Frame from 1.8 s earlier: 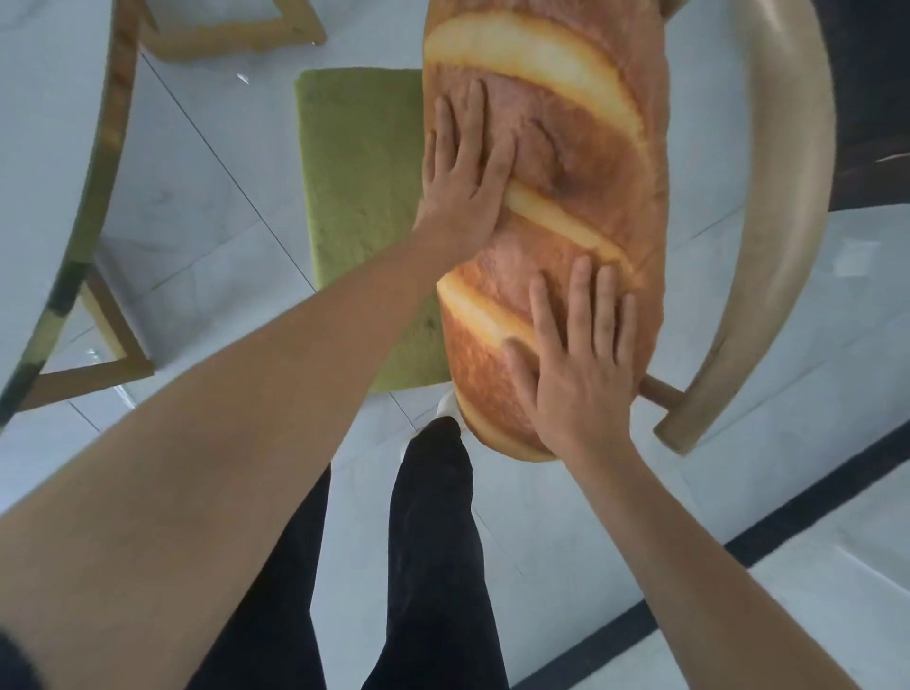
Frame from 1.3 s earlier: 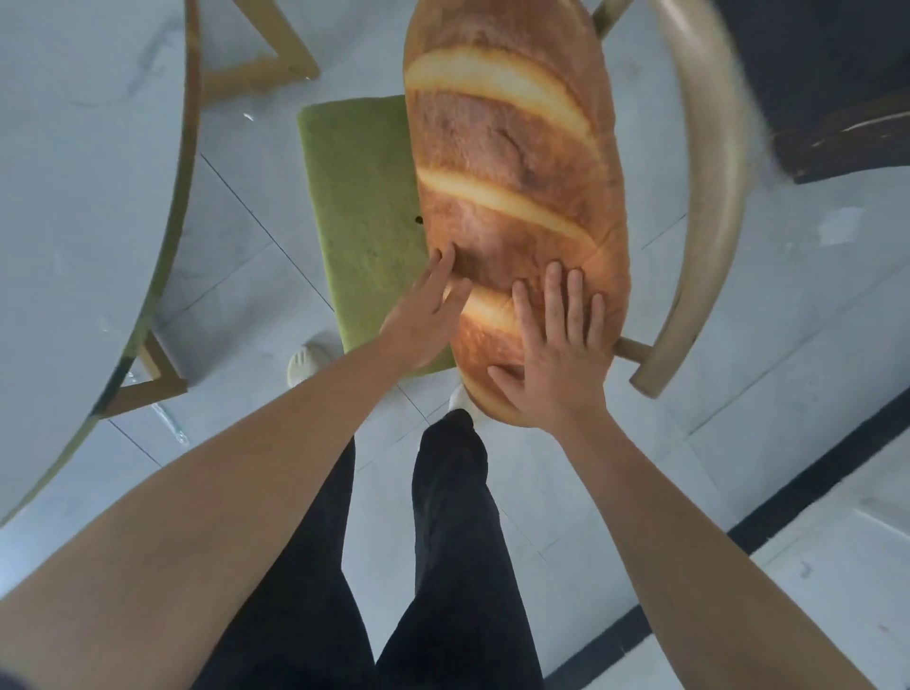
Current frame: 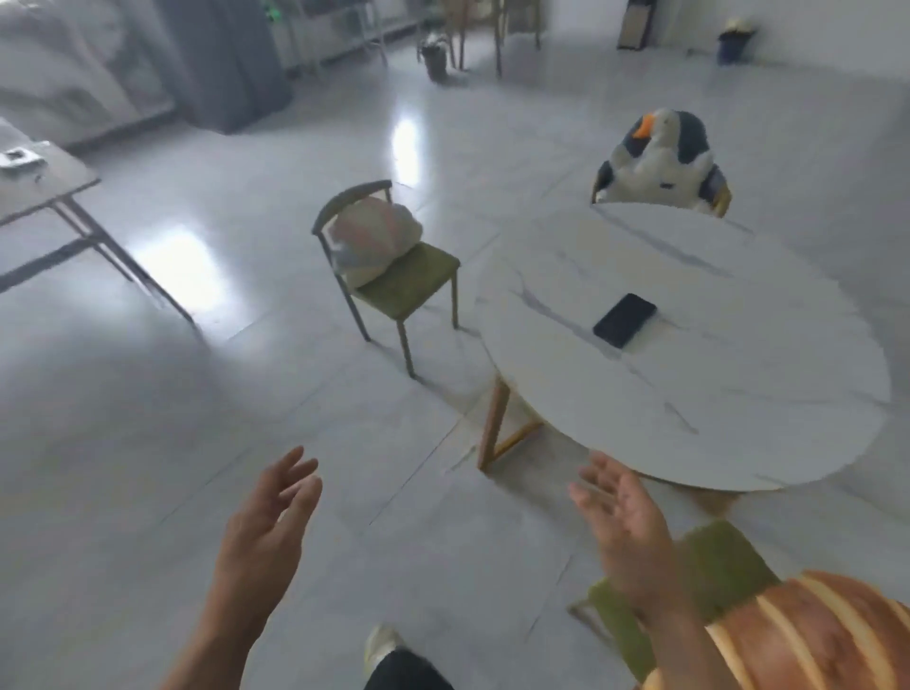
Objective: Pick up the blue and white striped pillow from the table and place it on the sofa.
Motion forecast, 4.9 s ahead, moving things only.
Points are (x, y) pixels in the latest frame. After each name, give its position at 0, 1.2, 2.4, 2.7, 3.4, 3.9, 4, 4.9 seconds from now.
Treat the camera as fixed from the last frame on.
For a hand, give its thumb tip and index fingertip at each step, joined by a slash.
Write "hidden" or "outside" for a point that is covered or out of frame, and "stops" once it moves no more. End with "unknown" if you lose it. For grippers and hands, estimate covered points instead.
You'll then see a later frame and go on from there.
left hand: (315, 478)/(308, 444) outside outside outside outside outside outside outside
right hand: (568, 489)/(582, 458) outside outside outside outside outside outside outside

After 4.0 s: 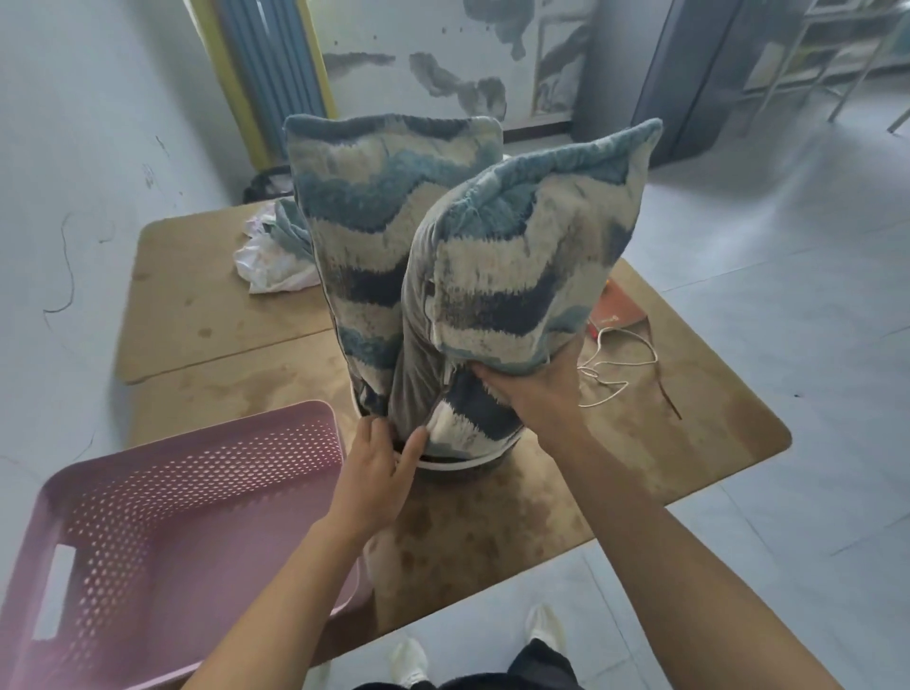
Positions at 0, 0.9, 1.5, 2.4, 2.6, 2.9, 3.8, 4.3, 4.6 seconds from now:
blue and white zigzag striped pillow: (512, 292) (562, 265) (586, 277) (760, 228) (903, 335) outside hidden hidden hidden
left hand: (405, 431)/(403, 427) (496, 451)/(469, 449) (526, 460)/(505, 467) unknown
right hand: (467, 367)/(556, 313) (547, 324)/(580, 295) (550, 333)/(592, 314) (811, 197)/(830, 206) outside outside unknown

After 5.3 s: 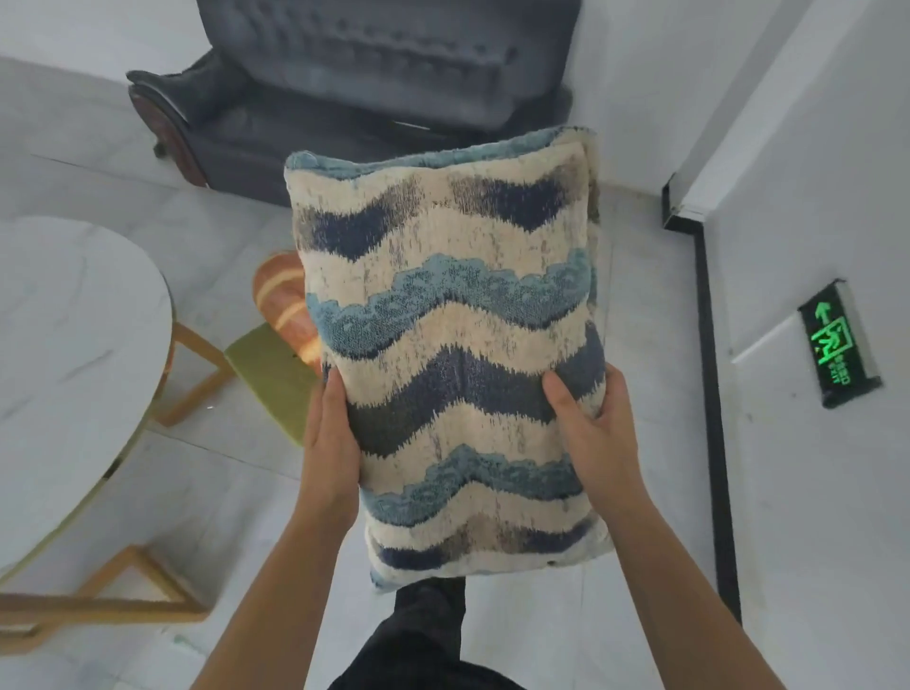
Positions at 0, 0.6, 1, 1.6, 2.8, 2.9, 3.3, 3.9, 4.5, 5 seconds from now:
blue and white zigzag striped pillow: (458, 363) (548, 86) outside outside (407, 91) (409, 85) (414, 74) (415, 76) (417, 101) (416, 79)
left hand: (336, 359)/(346, 347) (486, 67)/(486, 95) outside/(432, 13) outside (387, 99)/(391, 88) (391, 91)/(394, 82) (402, 70)/(396, 66) (400, 58)/(396, 56) (389, 96)/(384, 98) (390, 79)/(377, 70)
right hand: (546, 377)/(573, 356) (591, 113)/(605, 118) (514, 25)/(527, 19) outside (421, 89)/(441, 94) (427, 82)/(447, 87) (440, 81)/(455, 74) (447, 77)/(458, 70) (451, 113)/(461, 119) (446, 100)/(463, 96)

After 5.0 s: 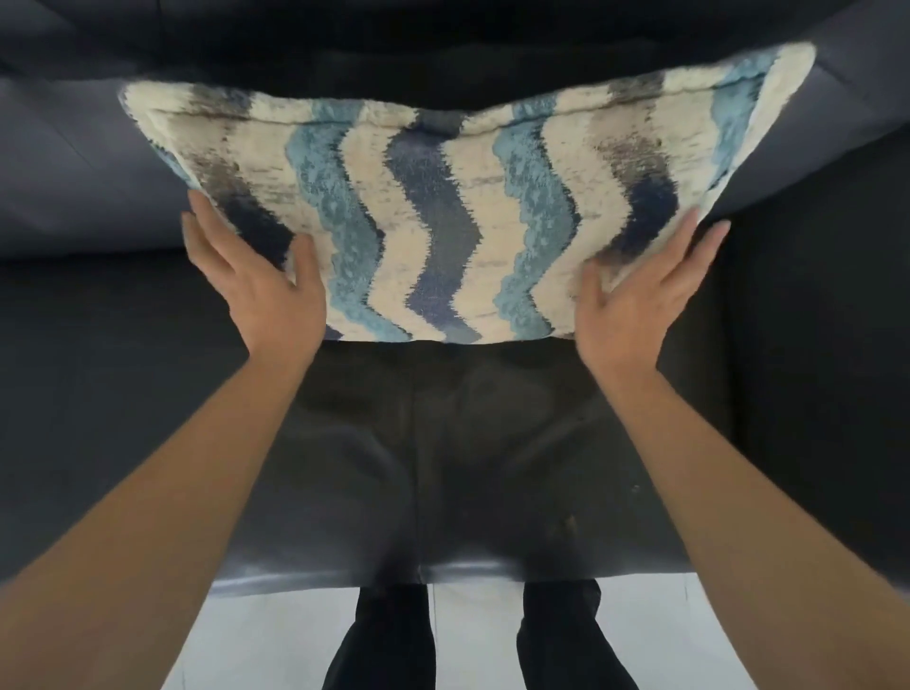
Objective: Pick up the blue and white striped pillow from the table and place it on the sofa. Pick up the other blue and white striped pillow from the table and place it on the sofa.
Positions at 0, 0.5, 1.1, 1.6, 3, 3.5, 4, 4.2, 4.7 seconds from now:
blue and white zigzag striped pillow: (448, 221) (461, 217) (455, 200) (458, 209) (453, 240) stops
left hand: (304, 233)/(210, 199) (342, 201)/(304, 141) (392, 304)/(344, 239) (310, 270)/(361, 279) (390, 296)/(342, 257) (355, 500)/(317, 426) unknown
right hand: (600, 258)/(687, 222) (537, 197)/(579, 98) (564, 302)/(528, 252) (594, 244)/(554, 254) (540, 288)/(584, 231) (635, 445)/(653, 371) unknown

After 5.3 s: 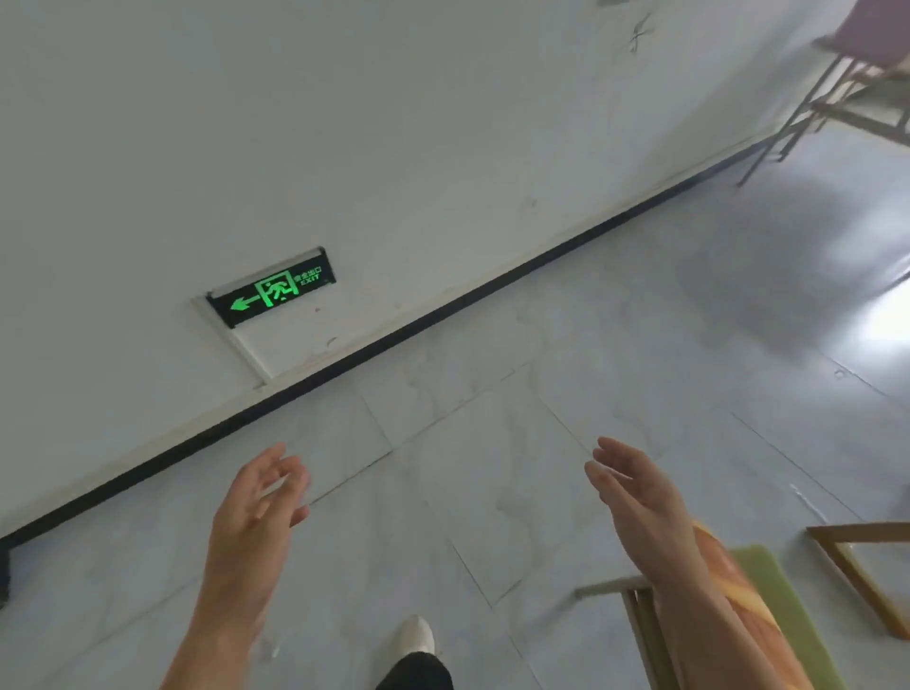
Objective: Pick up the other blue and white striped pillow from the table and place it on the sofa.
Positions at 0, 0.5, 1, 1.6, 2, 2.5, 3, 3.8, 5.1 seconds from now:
left hand: (300, 464)/(288, 443) (598, 200)/(593, 186) (697, 93)/(690, 85) (831, 26)/(824, 25) (878, 6)/(876, 3) outside outside outside outside
right hand: (591, 464)/(596, 440) (778, 321)/(788, 319) (843, 158)/(857, 159) outside outside outside outside outside outside

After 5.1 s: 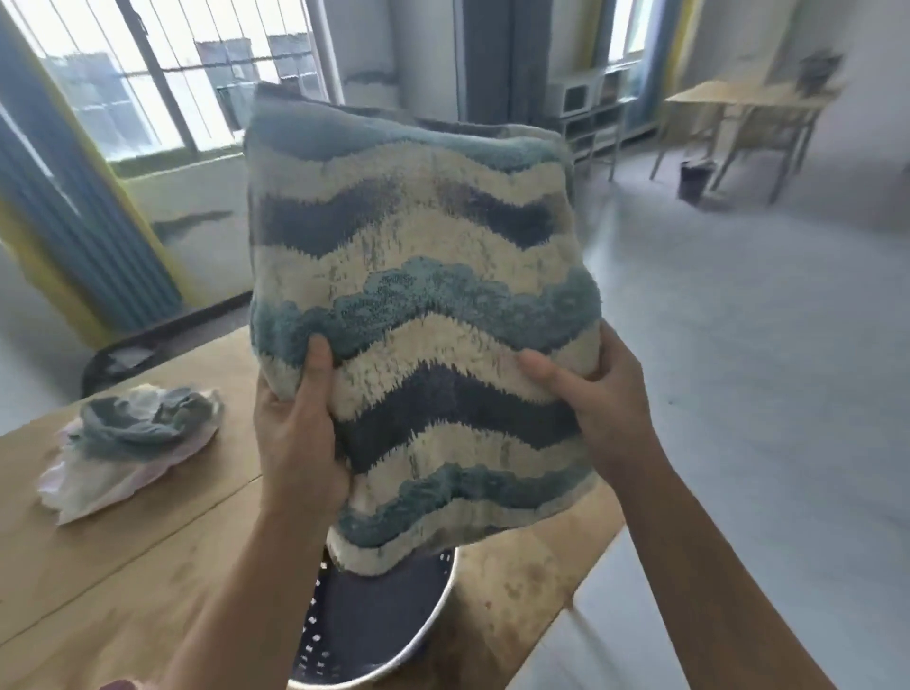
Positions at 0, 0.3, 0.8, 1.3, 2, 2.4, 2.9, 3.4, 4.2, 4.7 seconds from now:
blue and white zigzag striped pillow: (427, 334) (651, 477) hidden hidden hidden hidden hidden hidden hidden hidden
left hand: (325, 343)/(316, 328) (529, 437)/(524, 406) unknown
right hand: (520, 359)/(546, 310) (767, 598)/(808, 540) unknown

